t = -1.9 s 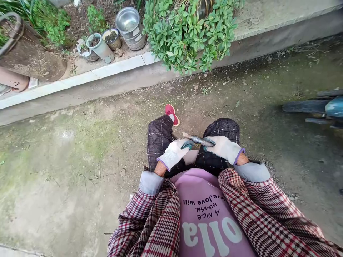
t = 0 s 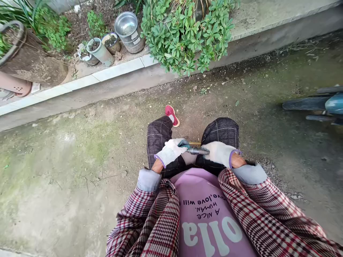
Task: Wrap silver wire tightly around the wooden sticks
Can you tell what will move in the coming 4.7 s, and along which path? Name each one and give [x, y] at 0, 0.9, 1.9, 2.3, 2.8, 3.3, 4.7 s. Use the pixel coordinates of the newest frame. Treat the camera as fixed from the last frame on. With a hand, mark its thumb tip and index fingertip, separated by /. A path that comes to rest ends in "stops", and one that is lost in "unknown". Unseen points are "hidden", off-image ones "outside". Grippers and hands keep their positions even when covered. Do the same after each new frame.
wooden stick wound with silver wire: [194, 150] [191, 161] [200, 131] [202, 125] [202, 130] [196, 155] [194, 155]
bare wooden stick: hidden [176, 137] [190, 143] hidden hidden hidden hidden
left hand: [187, 147]/[188, 148] [185, 143]/[185, 145] [187, 146]/[188, 132] [195, 143]/[194, 131] [192, 146]/[193, 146] [188, 146]/[189, 148] [185, 145]/[186, 147]
right hand: [206, 157]/[205, 157] [205, 164]/[205, 163] [203, 145]/[207, 145] [203, 142]/[208, 140] [203, 141]/[205, 140] [207, 160]/[206, 159] [205, 161]/[202, 161]

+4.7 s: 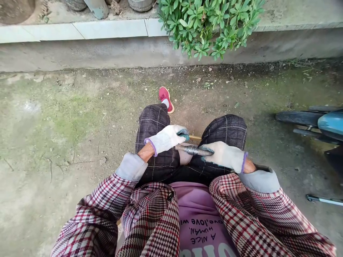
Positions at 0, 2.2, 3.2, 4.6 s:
wooden stick wound with silver wire: [193, 150] hidden [217, 124] [205, 141]
left hand: [186, 137]/[185, 140] [186, 135]/[187, 136] [188, 140]/[194, 139] [188, 143]/[191, 144]

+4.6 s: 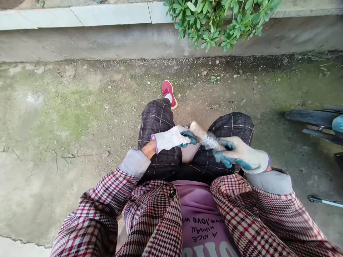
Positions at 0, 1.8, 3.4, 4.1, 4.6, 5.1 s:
wooden stick wound with silver wire: [210, 141] [202, 146] [219, 125] [207, 165] [210, 127] [205, 153]
bare wooden stick: hidden hidden hidden [176, 147] [185, 148] [184, 144]
right hand: [213, 156]/[214, 153] [213, 154]/[212, 154] [217, 140]/[217, 137] [219, 176]/[218, 170] [215, 141]/[214, 137] [214, 166]/[215, 163]

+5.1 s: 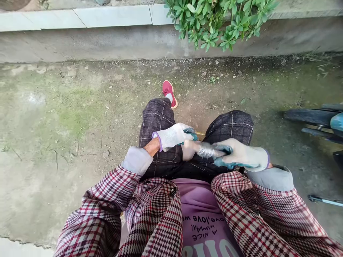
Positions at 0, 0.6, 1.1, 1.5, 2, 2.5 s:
wooden stick wound with silver wire: [205, 150] [210, 125] [218, 116] [198, 156] [209, 124] [231, 113]
bare wooden stick: [185, 141] [183, 137] [184, 145] [178, 138] [186, 136] [184, 141]
right hand: [214, 163]/[215, 160] [211, 139]/[212, 137] [214, 129]/[216, 129] [211, 164]/[210, 162] [213, 136]/[214, 135] [231, 122]/[220, 125]

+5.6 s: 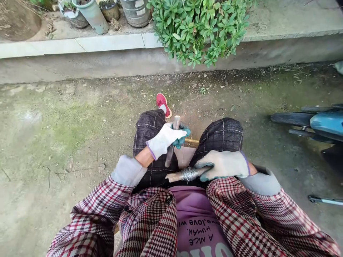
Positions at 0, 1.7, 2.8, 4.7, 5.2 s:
wooden stick wound with silver wire: hidden [195, 151] [200, 144] [189, 174] [213, 122]
bare wooden stick: [173, 141] [186, 137] [179, 139] [180, 148] [183, 149]
left hand: [190, 132]/[187, 133] [193, 139]/[193, 135] [195, 140]/[192, 135] [195, 144]/[193, 144] [199, 146]/[199, 133]

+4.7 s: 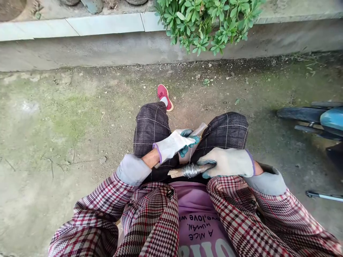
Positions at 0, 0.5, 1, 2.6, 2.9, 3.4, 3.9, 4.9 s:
wooden stick wound with silver wire: [190, 171] [218, 116] [196, 148] [221, 117] [217, 119] [197, 114] [191, 111] hidden
bare wooden stick: [182, 144] [185, 145] [177, 138] [181, 143] [178, 136] [172, 130] [171, 129] [177, 134]
left hand: [197, 140]/[196, 140] [203, 143]/[202, 129] [185, 118]/[190, 121] [196, 133]/[191, 133] [192, 130]/[192, 121] [185, 123]/[185, 117] [184, 120]/[183, 115] [192, 123]/[191, 121]
right hand: [206, 164]/[202, 158] [213, 128]/[217, 131] [203, 158]/[202, 154] [215, 126]/[213, 128] [211, 127]/[210, 126] [196, 124]/[200, 118] [197, 120]/[196, 111] [191, 125]/[189, 122]

